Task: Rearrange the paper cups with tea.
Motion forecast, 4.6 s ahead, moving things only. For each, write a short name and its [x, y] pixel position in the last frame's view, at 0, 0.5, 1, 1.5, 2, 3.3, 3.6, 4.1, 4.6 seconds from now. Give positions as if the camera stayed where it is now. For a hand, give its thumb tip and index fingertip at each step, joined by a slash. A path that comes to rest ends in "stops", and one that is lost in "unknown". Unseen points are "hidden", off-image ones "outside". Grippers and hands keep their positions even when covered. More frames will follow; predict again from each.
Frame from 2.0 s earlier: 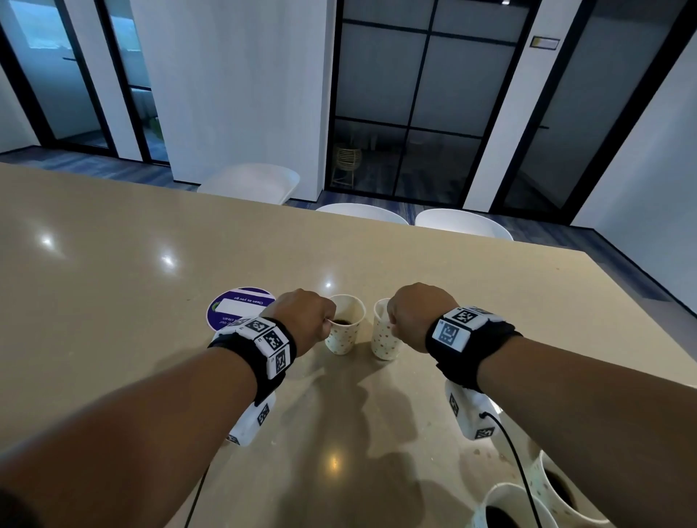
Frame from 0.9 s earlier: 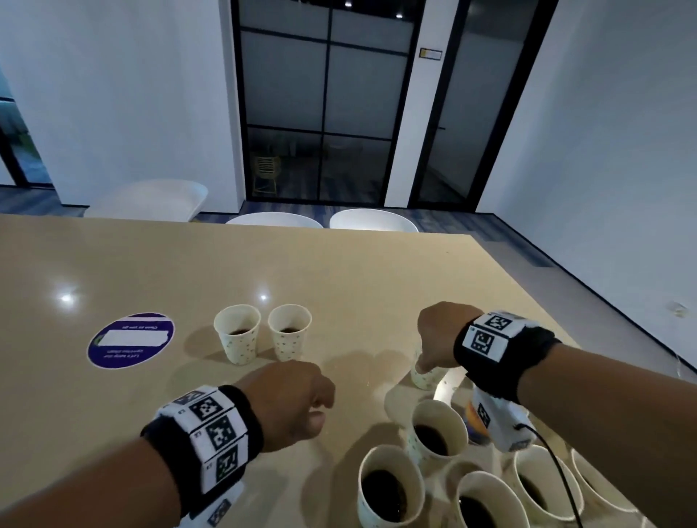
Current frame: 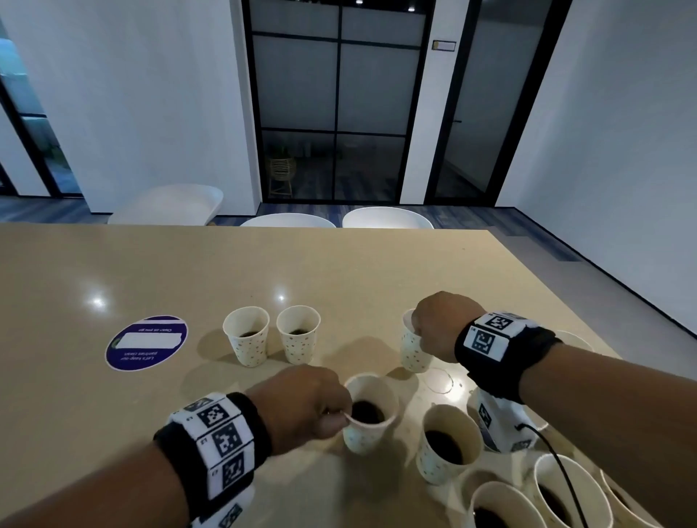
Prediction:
dotted paper cup: [368, 413] [359, 323] [358, 331] stops
dotted paper cup: [414, 342] [398, 321] [400, 337] [402, 339] [402, 335] [408, 330] stops
dotted paper cup: [572, 343] [572, 343] [572, 343] [572, 343] [572, 343] [516, 361] [467, 336] [438, 328] [453, 327]
blue and orange paper cup: [485, 428] [485, 428] [485, 428] [485, 428] [485, 428] [485, 428] [485, 428] [485, 428] [499, 416]
left hand: [347, 416]/[345, 417] [352, 326]/[349, 331] [350, 332]/[346, 337] [352, 336]/[353, 329] [358, 341]/[355, 338] [502, 415]/[496, 404] [474, 403]/[462, 390] [439, 404]/[426, 397] [435, 402]/[415, 409]
right hand: [430, 329]/[436, 338] [419, 311]/[420, 317] [420, 323]/[427, 331] [422, 334]/[430, 336] [427, 328]/[438, 331] [504, 328]/[530, 331] [473, 306]/[488, 310] [457, 308]/[459, 307] [505, 380]/[510, 371]

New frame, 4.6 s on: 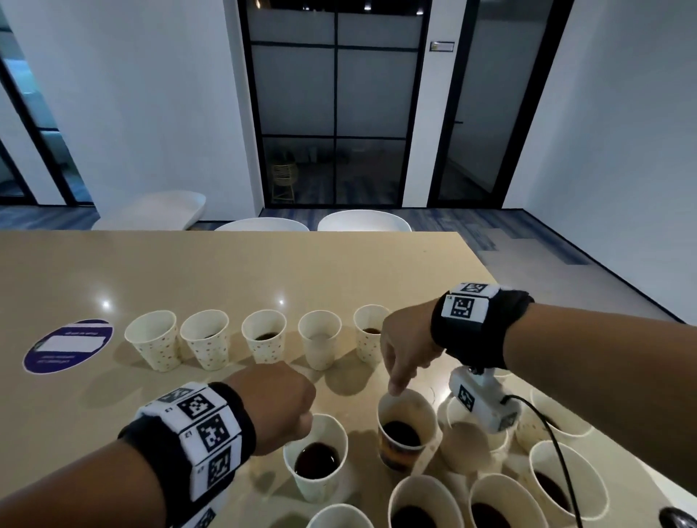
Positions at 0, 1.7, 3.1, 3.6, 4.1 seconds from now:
blue and orange paper cup: [405, 429] [422, 330] stops
dotted paper cup: [317, 456] [267, 419] [124, 403] [133, 401] [133, 401]
dotted paper cup: hidden [483, 383] hidden [156, 410] [155, 412]
left hand: [308, 413]/[288, 420] [248, 388]/[236, 401] [78, 387]/[72, 399] [82, 394]/[81, 395] [95, 382]/[75, 402]
right hand: [389, 391]/[402, 381] [463, 367]/[466, 352] unknown

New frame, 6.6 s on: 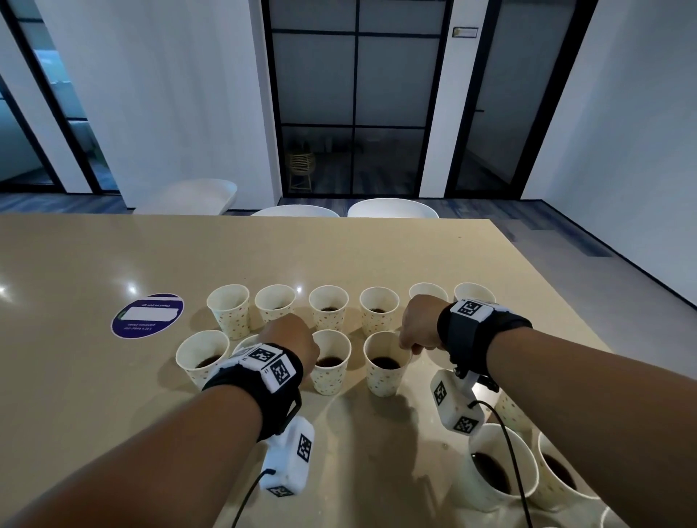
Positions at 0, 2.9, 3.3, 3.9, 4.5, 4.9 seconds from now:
dotted paper cup: hidden hidden outside outside outside [315, 514]
dotted paper cup: hidden outside outside outside outside [401, 501]

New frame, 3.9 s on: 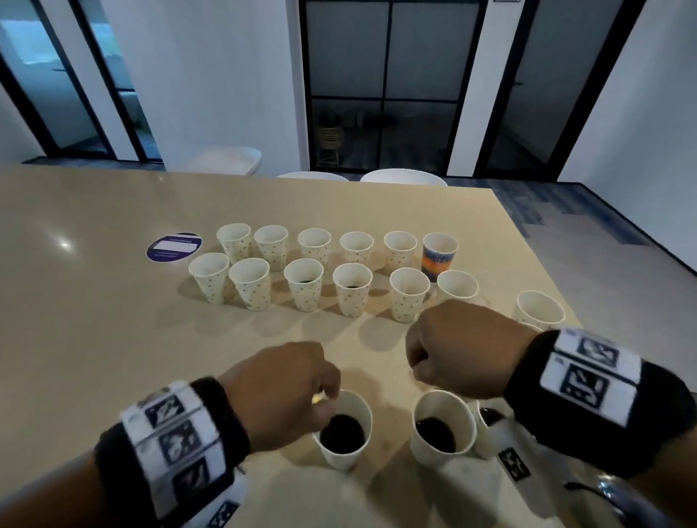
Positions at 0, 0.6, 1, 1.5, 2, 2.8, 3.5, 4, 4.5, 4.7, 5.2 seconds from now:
dotted paper cup: [343, 429] [353, 427] [273, 371] [183, 319] [182, 325] [174, 325] stops
dotted paper cup: [442, 428] [433, 417] [341, 375] [241, 319] stops
dotted paper cup: [462, 370] [462, 370] [462, 370] [462, 370] [462, 370] [462, 370] [483, 360] [456, 354] [307, 341] [296, 335] [297, 330]
dotted paper cup: [492, 419] [492, 419] [492, 419] [492, 419] [492, 419] [492, 419] [496, 421] [481, 401] [372, 344] [352, 335] [349, 333]
left hand: [341, 400]/[341, 391] [296, 485]/[299, 467] [223, 415]/[224, 404] [156, 319]/[161, 321] [157, 327]/[166, 329] [223, 356]/[227, 358] [471, 386]/[474, 368] [445, 372]/[448, 358] [298, 345]/[299, 341] [286, 339]/[288, 336] [291, 340]/[295, 336]
right hand: [414, 363]/[420, 374] [445, 498]/[425, 481] [330, 414]/[319, 412] [223, 316]/[225, 319] [226, 331]/[228, 330] [288, 359]/[294, 345] [500, 475]/[499, 458] [492, 455]/[495, 451] [381, 381]/[378, 373] [355, 348]/[353, 340] [349, 346]/[348, 331]

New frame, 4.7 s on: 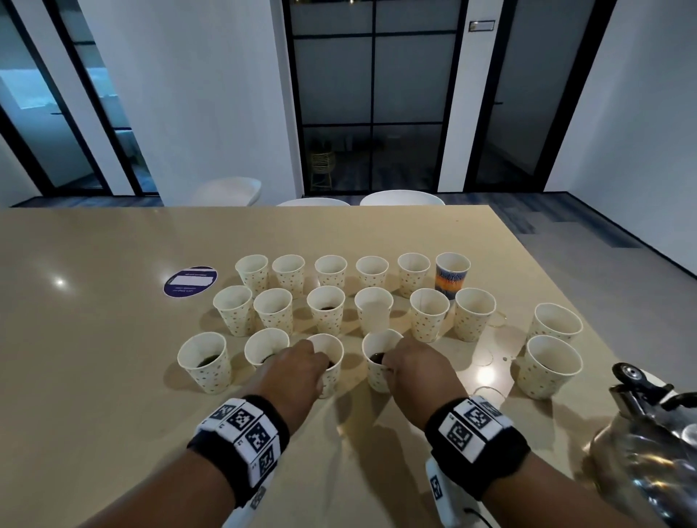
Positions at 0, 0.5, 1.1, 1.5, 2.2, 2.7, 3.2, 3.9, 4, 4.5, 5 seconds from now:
dotted paper cup: [547, 366] [547, 366] [548, 359] [495, 351] [437, 355] [431, 357] stops
dotted paper cup: [554, 323] [554, 323] [554, 323] [554, 323] [554, 323] [540, 327] [487, 354] [490, 363] stops
left hand: [322, 367]/[321, 365] [328, 369]/[329, 364] [475, 386]/[461, 396] [466, 388]/[454, 390] [440, 384]/[445, 379] [435, 383]/[439, 368] [443, 387]/[436, 385] [442, 391]/[431, 387] [443, 392]/[433, 388] [470, 397]/[461, 388] [608, 458]/[592, 433]
right hand: [388, 372]/[384, 364] [383, 370]/[379, 356] [544, 377]/[548, 370] [510, 363]/[501, 364] [495, 348]/[493, 317] [545, 346]/[545, 340] [509, 362]/[500, 362] [508, 379]/[508, 374] [510, 380]/[507, 369] [523, 383]/[516, 364] outside

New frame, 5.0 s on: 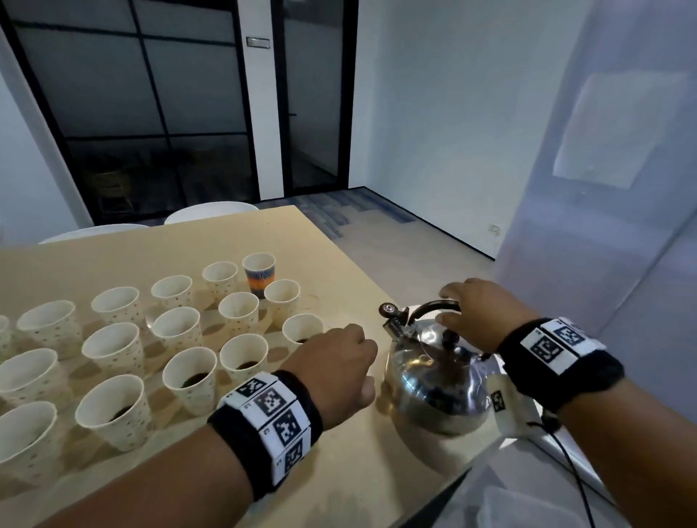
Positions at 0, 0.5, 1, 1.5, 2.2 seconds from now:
steel kettle with black handle: [439, 372] [469, 341] [492, 313] [467, 347] [457, 362]
left hand: [374, 375]/[364, 362] [438, 353]/[428, 337] [460, 355]/[439, 332] [454, 363]/[429, 344] [451, 366]/[429, 345]
right hand: [439, 313]/[440, 302] [472, 284]/[479, 293] [498, 274]/[500, 280] [474, 323]/[475, 323] [467, 335]/[469, 336]

